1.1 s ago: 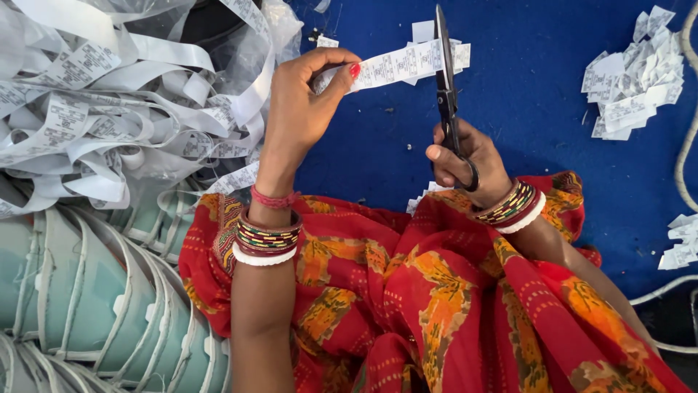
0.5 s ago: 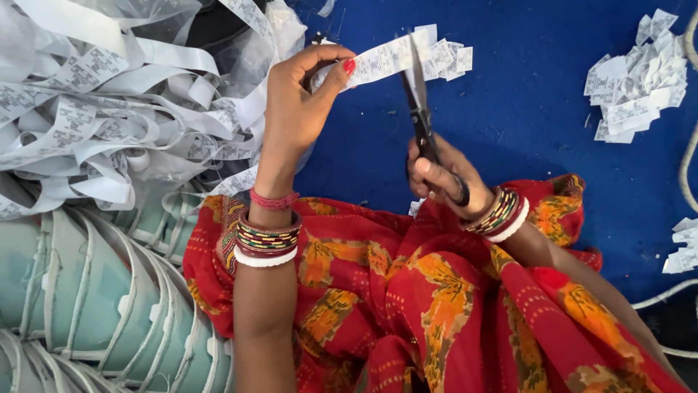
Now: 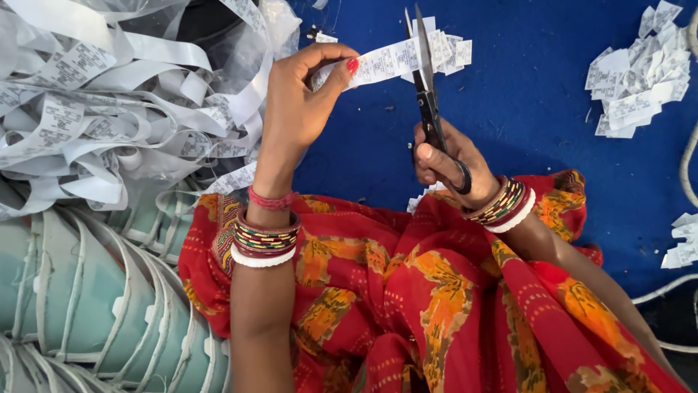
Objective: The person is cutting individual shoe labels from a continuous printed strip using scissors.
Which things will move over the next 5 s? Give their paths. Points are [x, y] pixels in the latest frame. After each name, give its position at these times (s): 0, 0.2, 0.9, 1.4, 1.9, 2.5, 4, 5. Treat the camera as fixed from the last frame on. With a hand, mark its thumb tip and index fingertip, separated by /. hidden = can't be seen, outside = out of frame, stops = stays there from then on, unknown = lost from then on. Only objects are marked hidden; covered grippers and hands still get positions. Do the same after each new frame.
black-handled scissors: [430, 107] [430, 106] [431, 102] [420, 125] [418, 108] [482, 92] [417, 114] [411, 117]
left hand: [349, 66]/[354, 60] [350, 65]/[354, 60] [356, 67]/[359, 61] [356, 60]/[358, 53] [363, 63]/[364, 56] [343, 69]/[343, 58] [350, 68]/[354, 68] [366, 72]/[368, 70]
right hand: [421, 147]/[419, 143] [422, 146]/[420, 142] [417, 150]/[424, 143] [413, 169]/[412, 163] [405, 158]/[415, 150] [451, 141]/[461, 126] [407, 161]/[412, 154] [401, 161]/[407, 155]

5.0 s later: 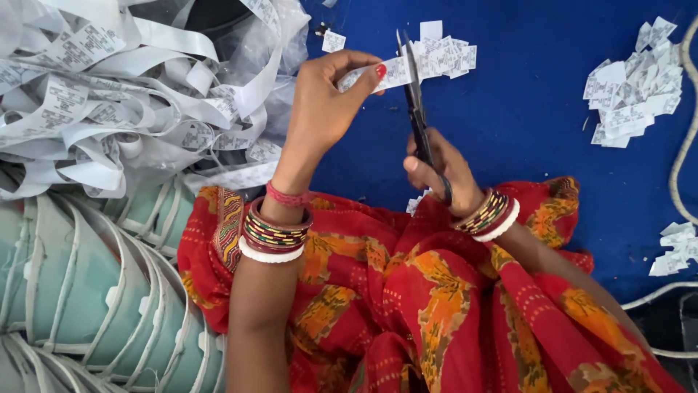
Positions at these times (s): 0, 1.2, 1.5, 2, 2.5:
black-handled scissors: [418, 116] [529, 58] [465, 138] [447, 98] [449, 98]
white printed label strip: [393, 72] [411, 86] [381, 48] [390, 64] [392, 64]
left hand: [377, 69]/[378, 67] [385, 95]/[387, 86] [354, 55]/[354, 49] [368, 67]/[367, 63] [372, 65]/[371, 61]
right hand: [407, 159]/[412, 154] [469, 85]/[495, 63] [448, 168]/[454, 151] [430, 140]/[434, 131] [431, 140]/[436, 129]

